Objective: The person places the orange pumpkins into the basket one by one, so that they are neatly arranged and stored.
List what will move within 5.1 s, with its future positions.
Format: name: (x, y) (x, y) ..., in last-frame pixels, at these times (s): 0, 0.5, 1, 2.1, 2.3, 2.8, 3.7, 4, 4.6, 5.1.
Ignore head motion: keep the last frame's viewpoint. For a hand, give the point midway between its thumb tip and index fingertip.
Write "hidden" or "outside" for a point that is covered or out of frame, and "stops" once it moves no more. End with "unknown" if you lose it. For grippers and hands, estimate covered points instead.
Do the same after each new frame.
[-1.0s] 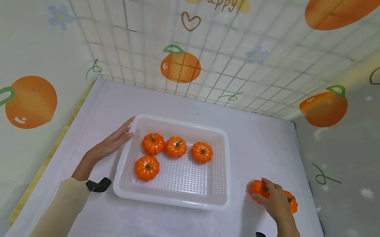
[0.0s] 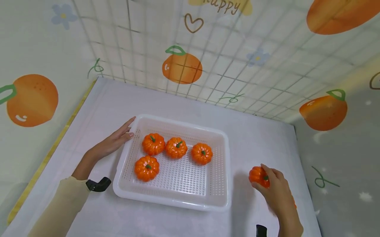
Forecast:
small orange pumpkin: (259, 178) (251, 161) (233, 150) (188, 159) (179, 165) (172, 170) stops
right hand: (266, 171) (258, 157) (240, 149) (195, 160) (188, 166) (181, 172) (180, 171) (190, 163) (234, 158) (281, 176)

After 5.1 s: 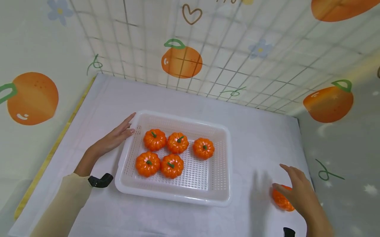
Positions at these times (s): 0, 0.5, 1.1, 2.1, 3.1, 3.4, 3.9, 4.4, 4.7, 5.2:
small orange pumpkin: (284, 197) (284, 197) (285, 198) (280, 184) (253, 156) (238, 151) (210, 153) (196, 161) (194, 166) (194, 169)
right hand: (283, 171) (292, 186) (292, 190) (286, 178) (261, 154) (246, 151) (219, 155) (205, 163) (203, 168) (204, 169)

